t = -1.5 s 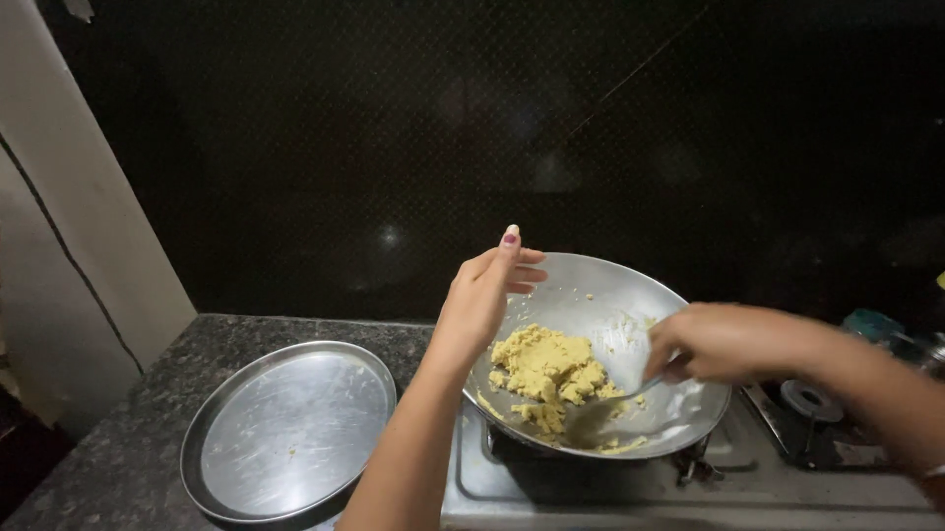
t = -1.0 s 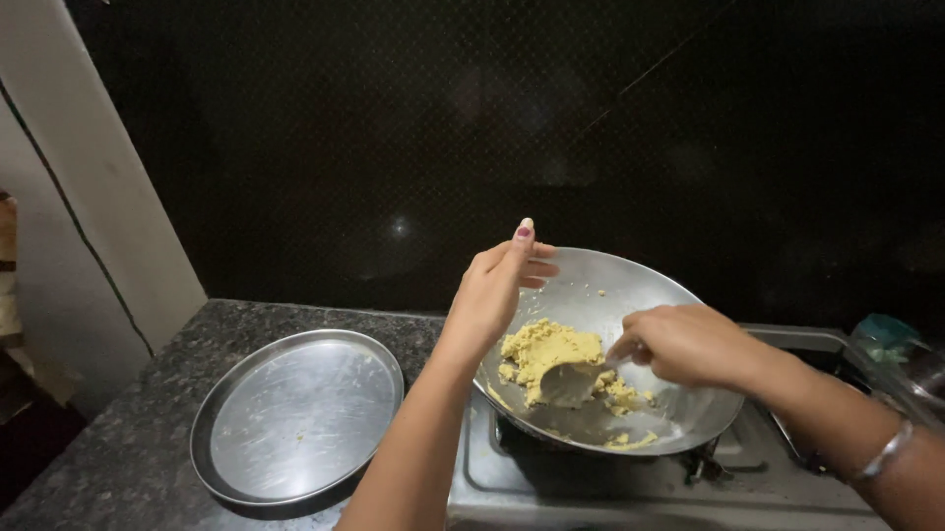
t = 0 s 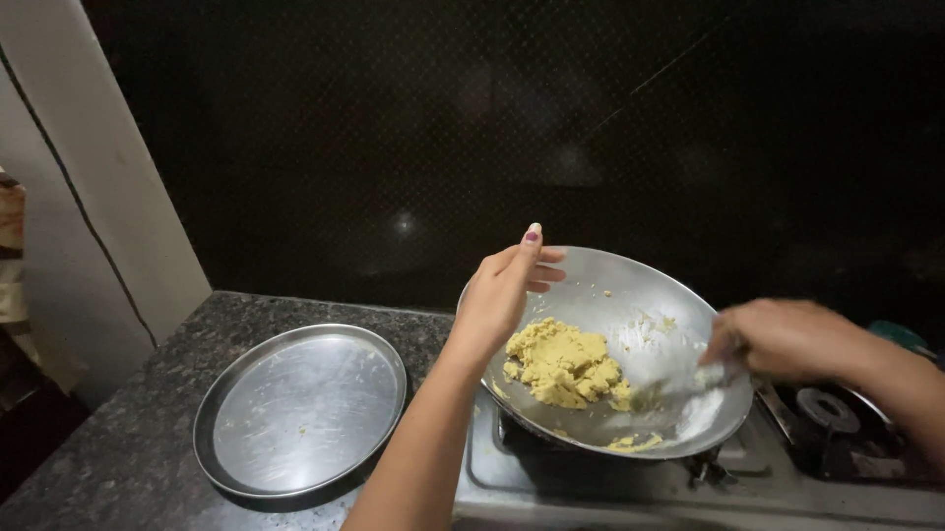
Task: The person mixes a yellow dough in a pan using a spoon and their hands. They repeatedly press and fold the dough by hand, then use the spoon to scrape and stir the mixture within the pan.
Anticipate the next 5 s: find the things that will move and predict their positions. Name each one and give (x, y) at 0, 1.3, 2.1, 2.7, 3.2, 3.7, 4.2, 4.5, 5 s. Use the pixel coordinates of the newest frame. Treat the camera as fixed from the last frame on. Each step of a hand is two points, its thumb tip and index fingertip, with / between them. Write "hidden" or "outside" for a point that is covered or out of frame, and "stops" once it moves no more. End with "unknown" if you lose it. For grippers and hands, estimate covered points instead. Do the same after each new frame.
metal spoon: (676, 385) (619, 349) (596, 373) (576, 346) (606, 333) hidden hidden hidden hidden
yellow dough: (564, 364) (558, 360) (572, 387) (581, 382) (586, 394) stops
left hand: (533, 229)/(559, 258) (520, 237)/(546, 264) (503, 238)/(532, 266) (511, 241)/(539, 267) (532, 258)/(551, 278) (609, 290)/(613, 263) (596, 286)/(601, 289) (591, 294)/(598, 296) (590, 302)/(600, 304)
right hand: (748, 357)/(708, 365) (667, 339)/(648, 328) (621, 364)/(619, 366) (604, 343)/(595, 340) (649, 343)/(642, 323) (608, 327)/(603, 318) (605, 327)/(616, 338) (602, 337)/(613, 346) (603, 344)/(609, 352)

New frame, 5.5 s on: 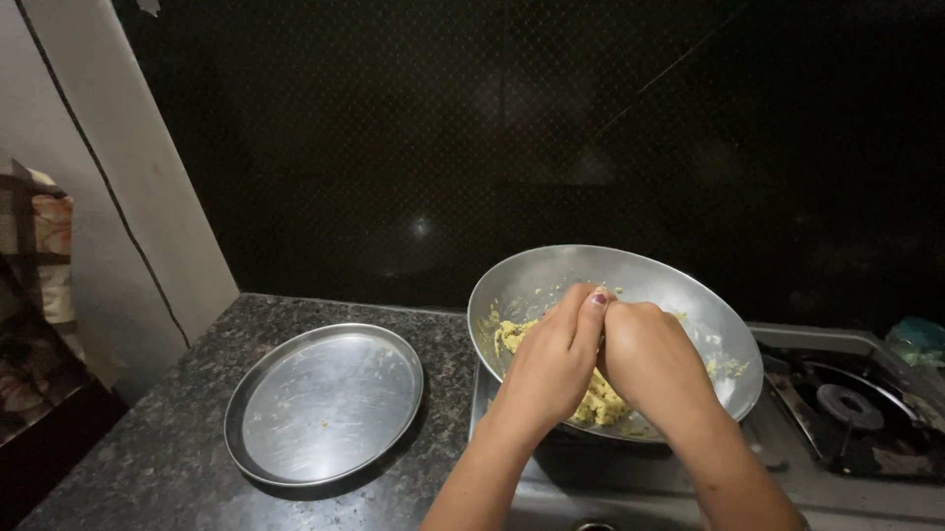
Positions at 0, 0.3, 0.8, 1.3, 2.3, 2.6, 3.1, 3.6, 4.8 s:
metal spoon: hidden hidden hidden (599, 352) (627, 383) (587, 346) (611, 354) (647, 384) (643, 306)
yellow dough: (595, 391) (595, 391) (595, 391) (595, 391) (573, 380) (564, 374) (576, 368) (576, 364) (587, 366)
left hand: (593, 295)/(605, 302) (594, 295)/(604, 302) (598, 298)/(608, 307) (592, 261)/(591, 279) (572, 225)/(582, 246) stops
right hand: (606, 340)/(615, 350) (609, 340)/(618, 347) (614, 343)/(619, 346) (632, 330)/(610, 325) (653, 380)/(647, 379) (618, 346)/(621, 365) (646, 348)/(638, 342) (677, 376)/(673, 370) (671, 311)/(657, 305)

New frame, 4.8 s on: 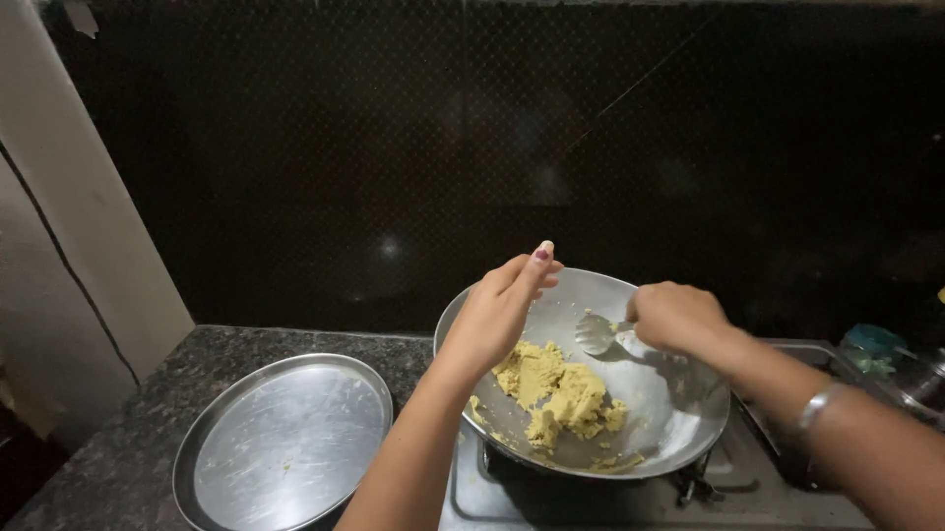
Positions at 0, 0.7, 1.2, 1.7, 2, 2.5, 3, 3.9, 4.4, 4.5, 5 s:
metal spoon: (614, 327) (598, 308) (623, 329) (557, 391) (581, 322) (641, 331) (593, 417) (604, 368) (607, 331) (631, 309) (618, 328)
yellow dough: (558, 394) (559, 396) (561, 409) (542, 411) (545, 402) (555, 402) (547, 400) (553, 395) (561, 397) stops
right hand: (641, 332)/(627, 326) (631, 307)/(607, 303) (656, 325)/(633, 317) (598, 383)/(597, 397) (617, 330)/(619, 347) (666, 337)/(655, 330) (621, 406)/(612, 411) (636, 356)/(624, 350) (648, 337)/(625, 329) (665, 327)/(642, 311) (647, 339)/(624, 324)

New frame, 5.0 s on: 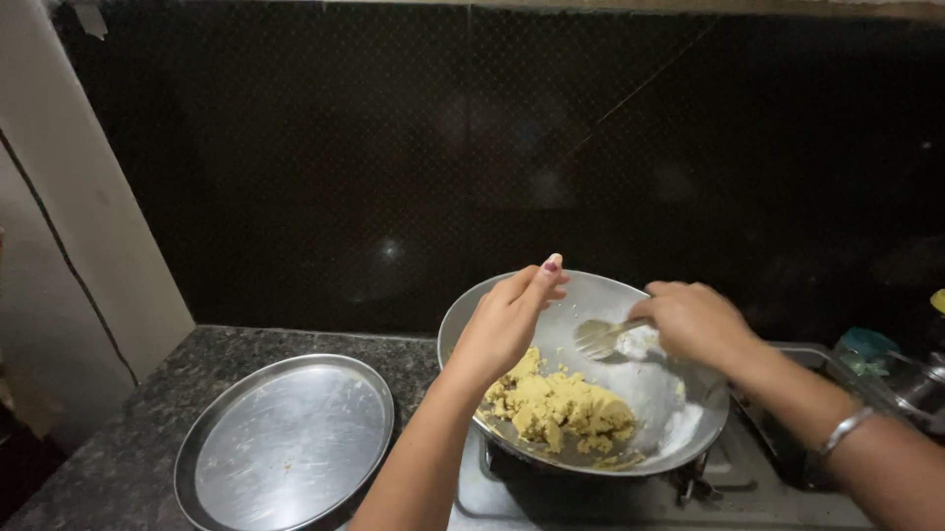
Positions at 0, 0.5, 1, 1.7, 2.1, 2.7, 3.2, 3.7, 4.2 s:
metal spoon: (617, 330) (579, 407) (582, 322) (593, 350) (600, 367) (625, 337) (589, 389) (581, 337) (634, 329)
yellow dough: (558, 404) (543, 402) (549, 387) (563, 402) (559, 403) (566, 399) (560, 404) (564, 404) (568, 399)
right hand: (646, 342)/(623, 327) (616, 397)/(605, 399) (618, 331)/(614, 351) (566, 361)/(545, 350) (647, 359)/(620, 351) (677, 338)/(643, 328) (621, 387)/(602, 382) (614, 335)/(614, 357) (672, 343)/(648, 331)

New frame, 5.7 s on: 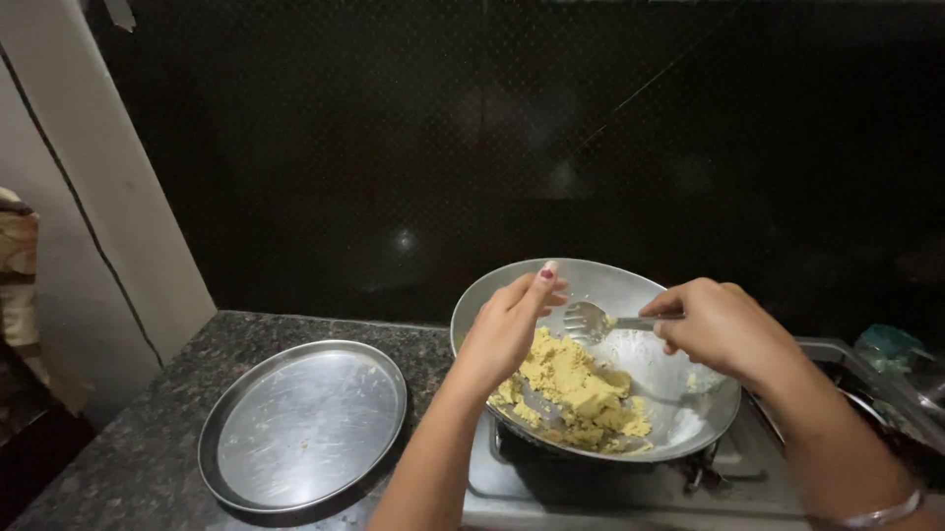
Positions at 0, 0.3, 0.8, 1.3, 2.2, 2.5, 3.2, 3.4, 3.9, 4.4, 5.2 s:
metal spoon: (616, 322) (617, 321) (632, 317) hidden hidden hidden (621, 304) (572, 328) (541, 367) (559, 337) (569, 361)
yellow dough: (570, 388) (570, 388) (570, 388) (570, 388) (570, 388) (570, 388) (570, 388) (576, 380) (587, 391) (580, 390) (590, 397)
left hand: (547, 269)/(562, 285) (576, 304)/(579, 303) (646, 326)/(629, 281) (631, 320)/(626, 281) (622, 320)/(616, 285) (622, 314)/(615, 281) (530, 254)/(543, 258) (539, 256)/(552, 262) (543, 262)/(553, 264) (550, 262)/(556, 264) (555, 263)/(563, 267)
right hand: (663, 343)/(651, 328) (639, 335)/(646, 313) (638, 321)/(635, 293) (617, 322)/(610, 307) (615, 329)/(608, 317) (616, 323)/(609, 311) (673, 297)/(654, 293) (640, 326)/(602, 319) (592, 345)/(571, 342) (599, 333)/(588, 324) (619, 352)/(604, 347)

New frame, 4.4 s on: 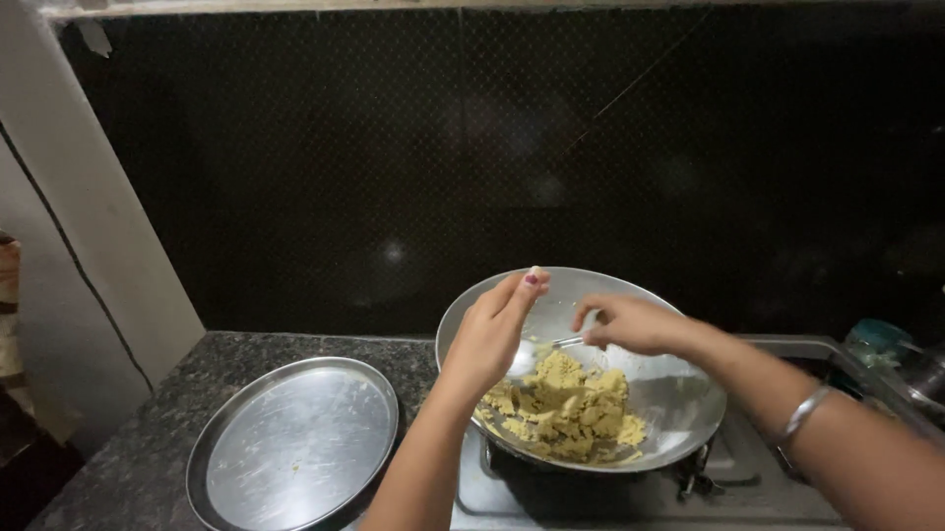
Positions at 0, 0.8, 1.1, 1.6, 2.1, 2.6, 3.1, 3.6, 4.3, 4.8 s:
metal spoon: (549, 348) (560, 372) (642, 324) (596, 401) (603, 315) (603, 385) (578, 385) (651, 331) (614, 425) (574, 365)
yellow dough: (567, 406) (578, 414) (567, 409) (554, 405) (558, 386) (565, 398) (570, 401) (565, 407) (556, 403) (571, 400)
right hand: (588, 342)/(578, 333) (611, 361)/(595, 356) (663, 324)/(668, 309) (622, 400)/(634, 402) (643, 321)/(638, 341) (640, 383)/(630, 372) (616, 387)/(611, 377) (679, 326)/(667, 311) (650, 419)/(639, 422) (610, 363)/(604, 375)

